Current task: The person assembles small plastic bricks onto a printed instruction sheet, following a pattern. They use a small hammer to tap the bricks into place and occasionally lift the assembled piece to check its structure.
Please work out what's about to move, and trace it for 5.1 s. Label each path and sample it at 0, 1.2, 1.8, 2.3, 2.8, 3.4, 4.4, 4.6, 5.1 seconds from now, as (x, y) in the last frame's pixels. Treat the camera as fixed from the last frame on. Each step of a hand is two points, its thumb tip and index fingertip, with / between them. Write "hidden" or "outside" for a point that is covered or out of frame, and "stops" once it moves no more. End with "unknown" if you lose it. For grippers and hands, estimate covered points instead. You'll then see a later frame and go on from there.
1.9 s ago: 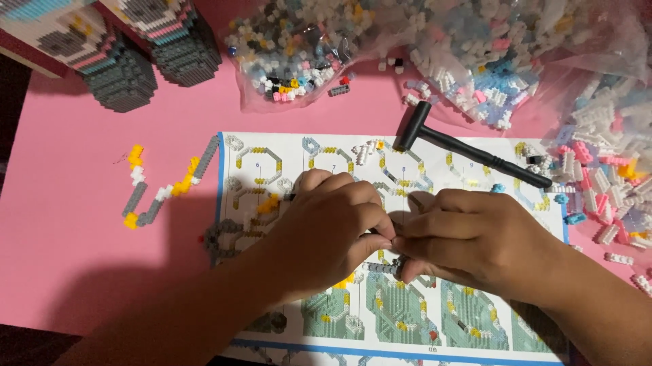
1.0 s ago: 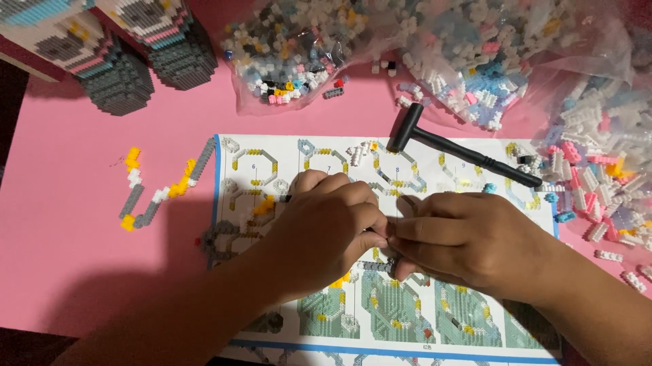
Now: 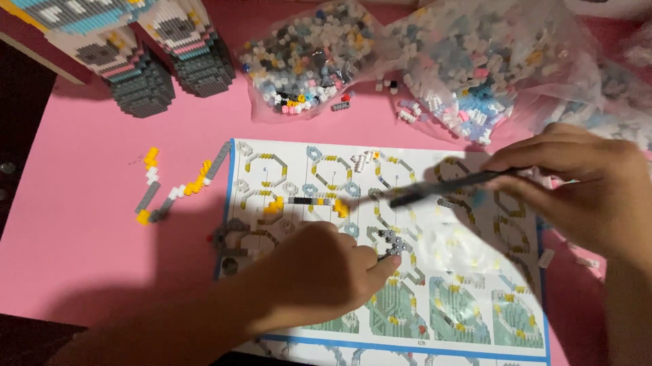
small black hammer: (453, 186) (441, 165) stops
curved gray, white and yellow brick assembly: (369, 258) (362, 267) (347, 283) stops
black and gray brick strip with yellow ends: (306, 201) hidden (308, 206) (321, 209) (325, 224) (313, 216) stops
short gray brick: (340, 106) (340, 106) (340, 106) (340, 106) (340, 106) (340, 106) (340, 106) (340, 106) (357, 167)
left hand: (350, 264)/(395, 255) (366, 258)/(337, 245) (346, 198)/(346, 187) (331, 213)/(336, 207) (336, 228)/(333, 221) (338, 198)/(347, 194) (170, 91)/(196, 78) (247, 112)/(261, 107) (292, 130)/(320, 131)
right hand: (484, 190)/(484, 164) (471, 178)/(463, 156) (440, 210)/(430, 192) (426, 212)/(412, 200) (424, 223)/(407, 193) (402, 239)/(389, 219) (422, 219)/(406, 195) (480, 181)/(474, 164) (555, 124)/(542, 141)

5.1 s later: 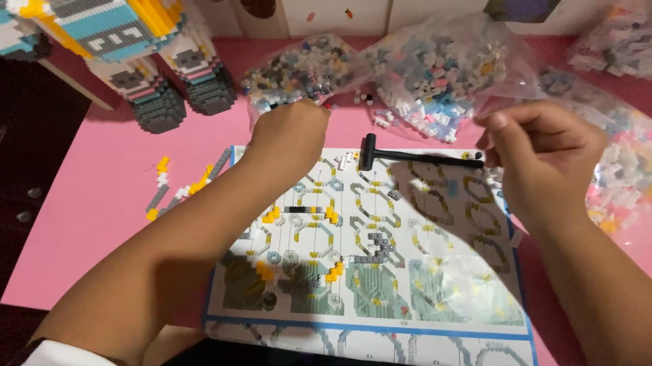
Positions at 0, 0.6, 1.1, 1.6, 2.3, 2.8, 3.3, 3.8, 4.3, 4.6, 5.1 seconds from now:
curved gray, white and yellow brick assembly: (335, 270) (335, 270) (352, 262) (359, 265) (358, 258) stops
short gray brick: (337, 164) (358, 235) (356, 226) (355, 230) (355, 227) (357, 226) (358, 231) stops
left hand: (283, 140)/(309, 142) (338, 226)/(330, 237) (347, 253)/(347, 225) (345, 248)/(338, 227) (340, 231)/(332, 227) (339, 224)/(334, 226) (343, 231)/(338, 228) (345, 231)/(332, 235) (347, 225)/(334, 232) (344, 228)/(336, 234) (342, 228)/(335, 233)
right hand: (493, 112)/(486, 127) (402, 213)/(396, 206) (385, 247)/(376, 203) (379, 256)/(376, 225) (370, 243)/(370, 223) (367, 240)/(369, 226) stops

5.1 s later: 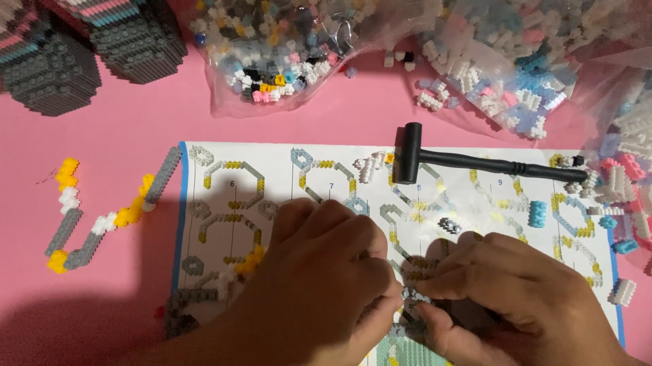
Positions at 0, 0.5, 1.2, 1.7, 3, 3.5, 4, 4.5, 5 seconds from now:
small black hammer: (479, 164) (479, 164) (558, 230) (502, 248) (491, 161) stops
curved gray, white and yellow brick assembly: (395, 330) (367, 351) (360, 342) (359, 340) (359, 340) outside stops
black and gray brick strip with yellow ends: hidden hidden hidden hidden (325, 244) (340, 279) (341, 279) (343, 280) (320, 286)
short gray brick: (406, 292) (411, 292) (405, 283) (404, 280) (397, 281) (411, 311) stops
left hand: (373, 278)/(363, 290) (376, 281)/(372, 292) (389, 295)/(380, 285) (387, 294)/(384, 284) (311, 264)/(311, 262) (297, 306)/(339, 229) (324, 263)/(324, 283) (320, 252)/(327, 243) (326, 181)/(374, 151)
right hand: (415, 313)/(419, 289) (556, 182)/(554, 148) (583, 185)/(574, 182) (535, 206)/(529, 203) (527, 194)/(536, 158) outside/(426, 322) outside/(427, 290) outside/(438, 291) (489, 272)/(477, 226)

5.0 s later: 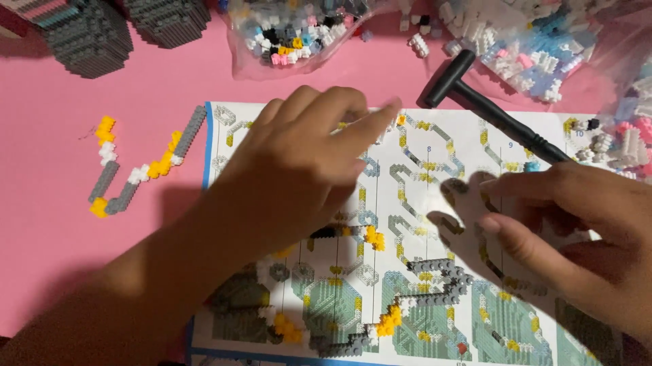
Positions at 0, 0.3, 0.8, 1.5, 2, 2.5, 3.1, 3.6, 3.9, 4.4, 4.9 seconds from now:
small white brick piece: (379, 135) (377, 140) (380, 203) (385, 282) hidden hidden hidden (428, 265) (439, 251) (429, 235) (426, 235)
tiny yellow brick: (400, 119) (387, 139) (388, 196) (389, 266) hidden hidden hidden hidden hidden hidden hidden
left hand: (340, 137)/(387, 104) (356, 143)/(346, 169) (374, 160)/(372, 174) (353, 296)/(342, 314) (329, 259)/(330, 276) (352, 256)/(335, 259) (349, 246)/(347, 266) (405, 282)/(402, 283) (422, 256)/(420, 254) (424, 244)/(409, 230) (414, 249)/(372, 237)
right hand: (495, 226)/(486, 185) (490, 229)/(486, 200) (490, 229)/(491, 198) (492, 252)/(483, 220) (491, 257)/(483, 221) (454, 303)/(439, 239) (458, 289)/(431, 241) (443, 300)/(429, 246) (442, 261)/(433, 246) (441, 247)/(436, 236) (434, 246)/(434, 232)

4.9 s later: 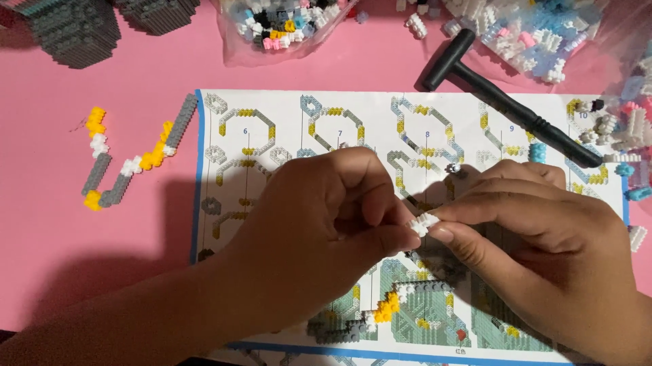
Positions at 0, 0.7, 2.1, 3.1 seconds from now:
small white brick piece: (423, 224) (494, 192) (406, 261) (403, 262)
left hand: (410, 239)/(366, 227) (330, 146)/(333, 137) (360, 287)/(364, 282) (365, 279)/(362, 284)
right hand: (431, 235)/(431, 221) (499, 213)/(494, 191) (427, 265)/(429, 262) (423, 273)/(433, 256)

